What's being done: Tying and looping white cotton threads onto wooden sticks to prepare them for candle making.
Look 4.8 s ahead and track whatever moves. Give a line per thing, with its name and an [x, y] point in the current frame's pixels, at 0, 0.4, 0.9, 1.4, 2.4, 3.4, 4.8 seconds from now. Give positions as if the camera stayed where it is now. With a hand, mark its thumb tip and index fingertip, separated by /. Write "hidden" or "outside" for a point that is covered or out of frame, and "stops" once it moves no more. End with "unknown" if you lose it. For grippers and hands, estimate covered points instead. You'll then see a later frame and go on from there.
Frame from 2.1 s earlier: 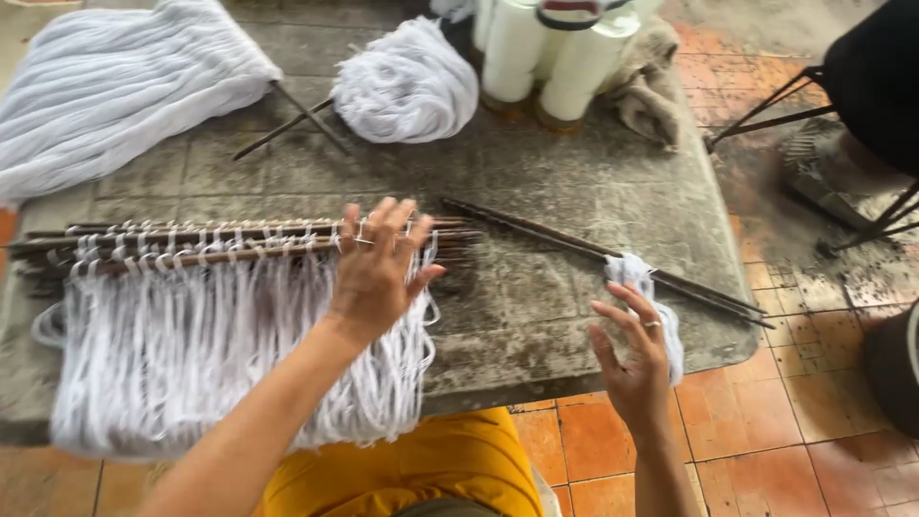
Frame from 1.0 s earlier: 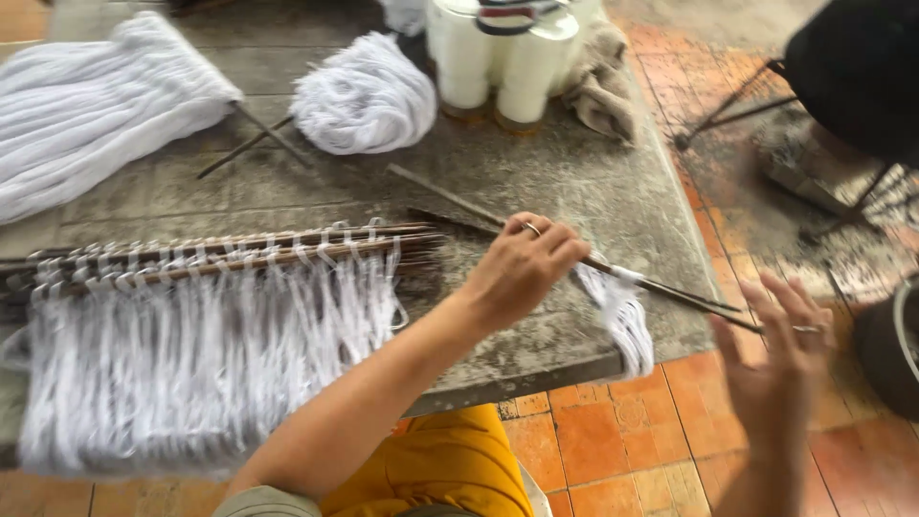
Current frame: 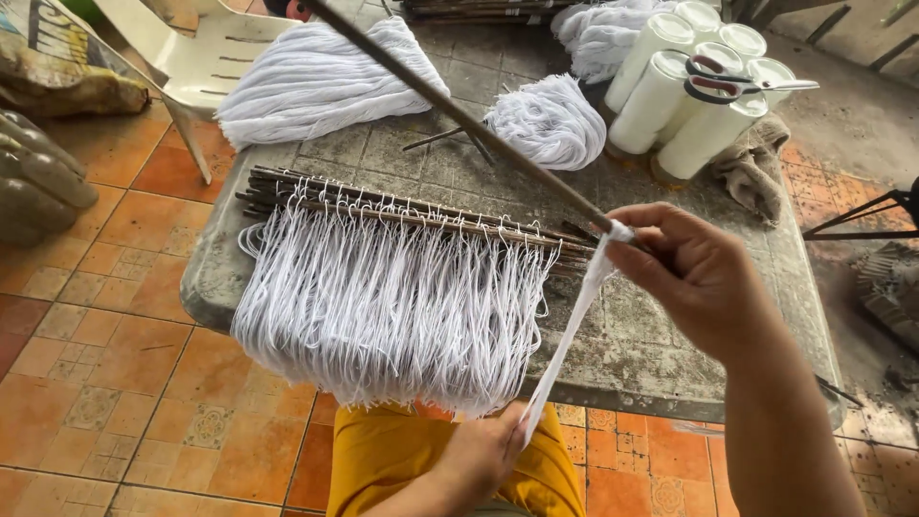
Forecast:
wooden stick with white thread loops: [467, 122] [360, 171] [356, 191] [373, 224] [447, 261] [434, 219] [397, 197]
left hand: [526, 426]/[531, 424] [530, 317]/[512, 269] [462, 271]/[479, 271] [487, 293]/[503, 309] [345, 264]/[327, 244] [353, 298]/[348, 270] [482, 302]/[486, 288]
right hand: [616, 264]/[605, 237] [544, 297]/[533, 281] [542, 303]/[540, 300] [554, 315]/[551, 318] [605, 345]/[597, 335] [593, 328]/[589, 320] [571, 323]/[568, 317]

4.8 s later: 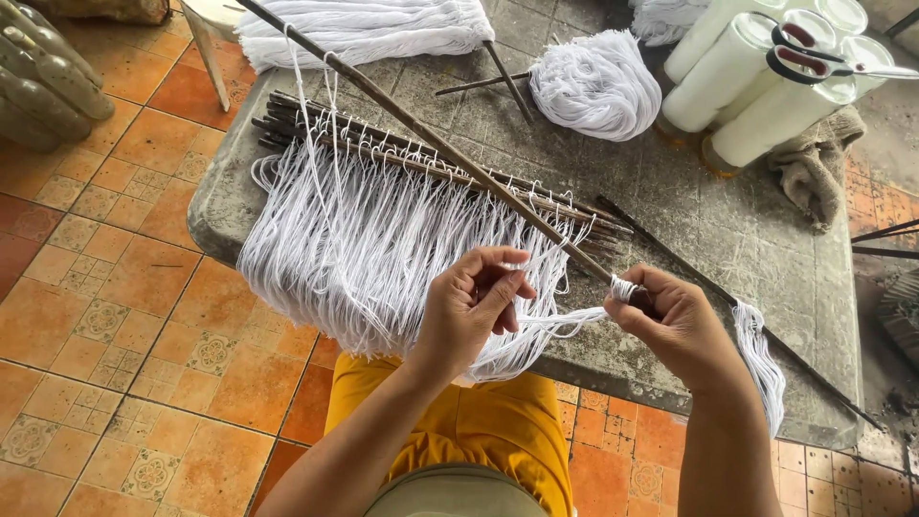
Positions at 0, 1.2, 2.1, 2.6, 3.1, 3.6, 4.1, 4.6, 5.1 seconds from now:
wooden stick with white thread loops: [438, 145] [469, 137] [417, 169] [412, 148] [421, 168] [476, 203] [425, 160] [432, 138] [440, 148]
left hand: [519, 277]/[525, 262] [546, 307]/[545, 307] [481, 267]/[478, 242] [529, 309]/[520, 290] [494, 239]/[507, 216] [361, 178]/[351, 130] [501, 274]/[511, 255] [568, 302]/[569, 289] [569, 303]/[567, 277]
right hand: [612, 312]/[610, 305] [563, 284]/[568, 283] [581, 317]/[580, 316] [584, 303]/[587, 289] [595, 313]/[599, 310] [639, 326]/[641, 319] [599, 310]/[595, 298] [583, 298]/[583, 281] [575, 297]/[575, 290]

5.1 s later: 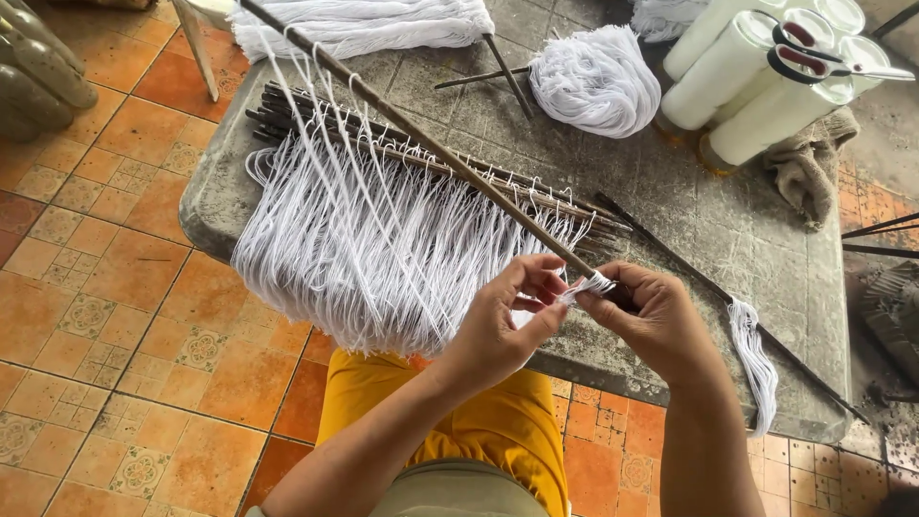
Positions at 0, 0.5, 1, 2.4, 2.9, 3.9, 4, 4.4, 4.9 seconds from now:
wooden stick with white thread loops: [438, 151] [406, 176] [434, 156] [417, 162] [414, 152] [420, 158] [406, 160] [403, 160] [399, 176]
left hand: [570, 311]/[567, 284] [439, 227]/[449, 230] [490, 272]/[489, 260] [540, 303]/[547, 318] [387, 221]/[368, 193] [442, 245]/[445, 232] [536, 298]/[532, 269] [444, 226]/[460, 231] [429, 238]/[441, 224]
right hand: [576, 305]/[575, 297] [583, 317]/[581, 322] [587, 317]/[577, 306] [566, 321]/[567, 312] [573, 320]/[571, 312] [584, 321]/[575, 298] [590, 322]/[586, 283] [593, 321]/[596, 307] [589, 318]/[595, 308]

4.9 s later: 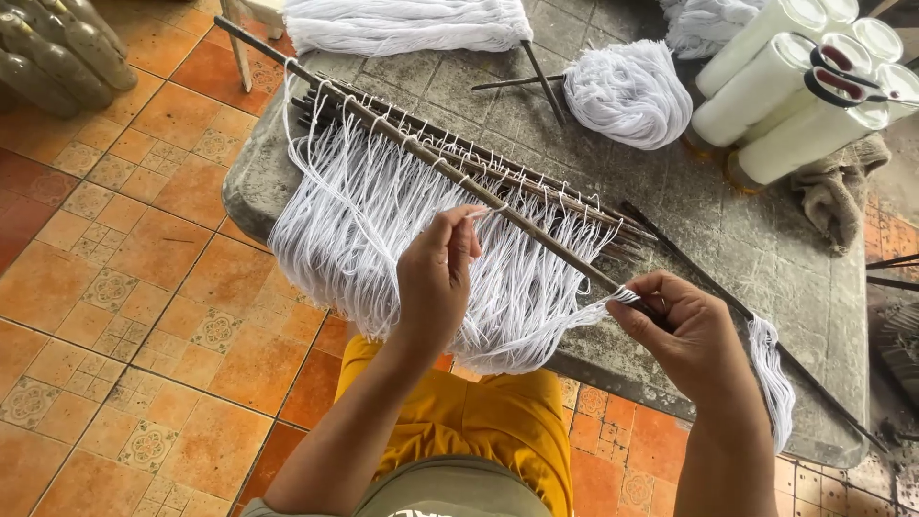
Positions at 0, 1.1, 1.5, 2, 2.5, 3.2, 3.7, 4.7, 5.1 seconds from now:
left hand: [464, 226]/[477, 213] [493, 239]/[503, 239] [591, 320]/[590, 291] [578, 312]/[579, 294] [548, 290]/[550, 289] [581, 311]/[584, 310] [525, 277]/[526, 264] [589, 305]/[578, 286] [572, 313]/[572, 300]
right hand: [614, 315]/[621, 307] [620, 314]/[623, 308] [605, 315]/[607, 310] [611, 314]/[613, 301] [608, 316]/[614, 311] [595, 317]/[601, 309] [600, 313]/[608, 307] [610, 309]/[616, 271] [612, 309]/[617, 290]

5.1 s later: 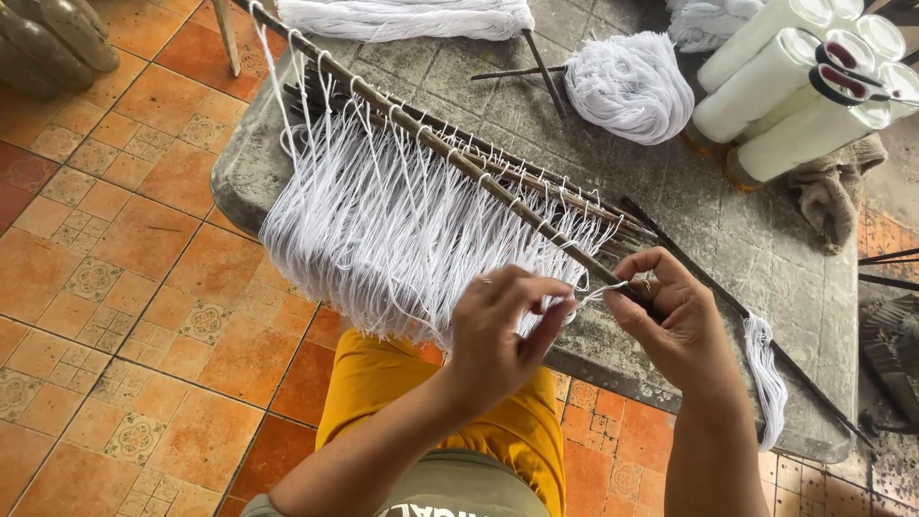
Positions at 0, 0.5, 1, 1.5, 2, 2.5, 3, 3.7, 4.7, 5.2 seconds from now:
wooden stick with white thread loops: [442, 148] [449, 149] [449, 144] [444, 143] [418, 152] [418, 148] [469, 161] [416, 154] [414, 159] [404, 164]
left hand: [570, 306]/[571, 293] [574, 303]/[571, 301] [588, 319]/[594, 311] [557, 293]/[566, 283] [560, 305]/[565, 296] [549, 345]/[579, 348] [482, 472]/[470, 460] [587, 327]/[593, 265] [593, 335]/[598, 268] [588, 337]/[596, 273]
right hand: [611, 302]/[616, 283] [593, 303]/[602, 300] [610, 293]/[601, 286] [606, 302]/[610, 296] [598, 317]/[604, 315] [641, 289]/[638, 318] [699, 287]/[680, 271] [656, 289]/[632, 284] [666, 284]/[638, 271] [668, 285]/[636, 273]

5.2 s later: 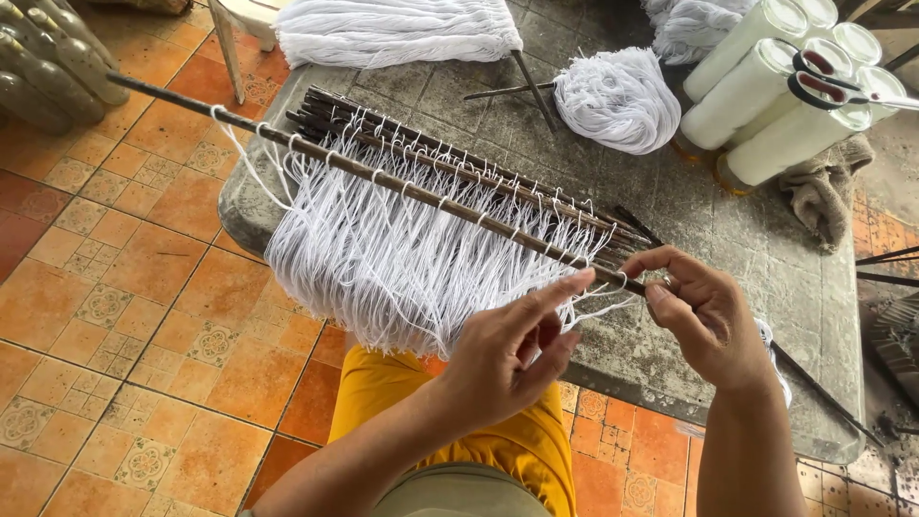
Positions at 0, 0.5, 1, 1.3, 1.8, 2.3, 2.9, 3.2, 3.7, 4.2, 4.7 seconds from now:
wooden stick with white thread loops: [398, 185] [397, 192] [402, 191] [397, 192] [395, 187] [404, 186] [372, 170] [567, 77] [441, 160] [496, 136] [453, 179]
left hand: [577, 342]/[579, 280] [567, 338]/[569, 274] [539, 316]/[530, 254] [555, 335]/[557, 274] [578, 349]/[580, 282] [532, 316]/[525, 262] [576, 320]/[568, 295] [535, 399]/[530, 406] [588, 330]/[595, 273] [457, 462]/[432, 461] [523, 272]/[510, 202]
right hand: [651, 289]/[622, 280] [652, 296]/[624, 285] [655, 297]/[627, 285] [655, 295]/[623, 282] [655, 292]/[623, 280] [664, 293]/[631, 279] [689, 321]/[663, 307] outside/[855, 277] [702, 277]/[690, 271] [814, 264]/[777, 269] [685, 272]/[673, 261]

